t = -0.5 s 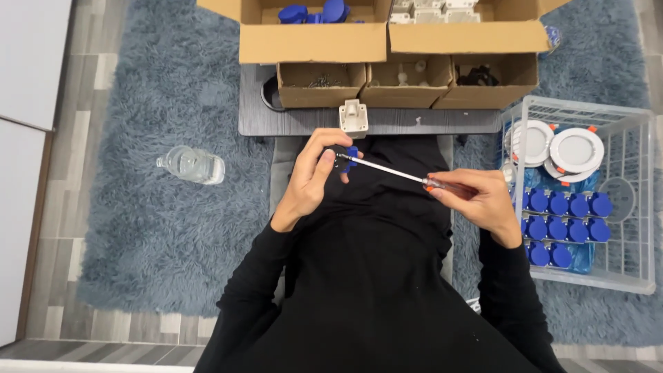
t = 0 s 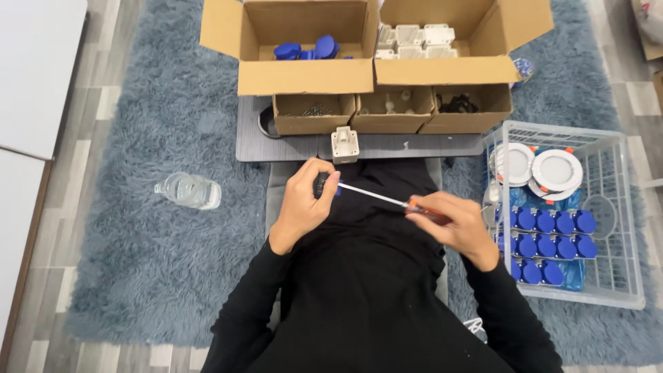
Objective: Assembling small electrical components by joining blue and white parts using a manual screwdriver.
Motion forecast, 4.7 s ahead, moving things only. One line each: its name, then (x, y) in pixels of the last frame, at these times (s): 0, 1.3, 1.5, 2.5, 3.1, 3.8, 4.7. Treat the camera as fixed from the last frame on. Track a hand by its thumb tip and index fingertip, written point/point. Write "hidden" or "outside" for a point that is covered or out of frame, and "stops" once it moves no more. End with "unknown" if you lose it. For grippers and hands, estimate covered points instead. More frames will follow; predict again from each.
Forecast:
orange-handled screwdriver: (400, 204) (373, 220) (373, 218) (383, 216) (379, 223) (374, 221) (369, 221)
blue and black socket part: (328, 185) (315, 190) (312, 186) (324, 184) (325, 187) (319, 184) (312, 185)
left hand: (338, 175)/(337, 177) (325, 170)/(324, 184) (323, 167)/(322, 180) (335, 166)/(333, 180) (337, 169)/(333, 185) (328, 166)/(328, 184) (322, 165)/(321, 181)
right hand: (412, 215)/(411, 202) (388, 229)/(379, 231) (384, 230)/(378, 219) (394, 231)/(392, 214) (392, 234)/(382, 225) (385, 233)/(377, 230) (385, 234)/(373, 228)

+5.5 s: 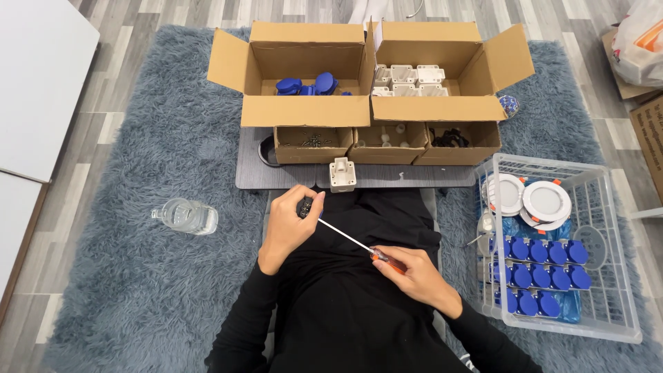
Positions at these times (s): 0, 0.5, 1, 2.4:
right hand: (378, 264)/(372, 251) (377, 267)/(370, 257) (369, 265)/(367, 249) (370, 257)/(359, 255)

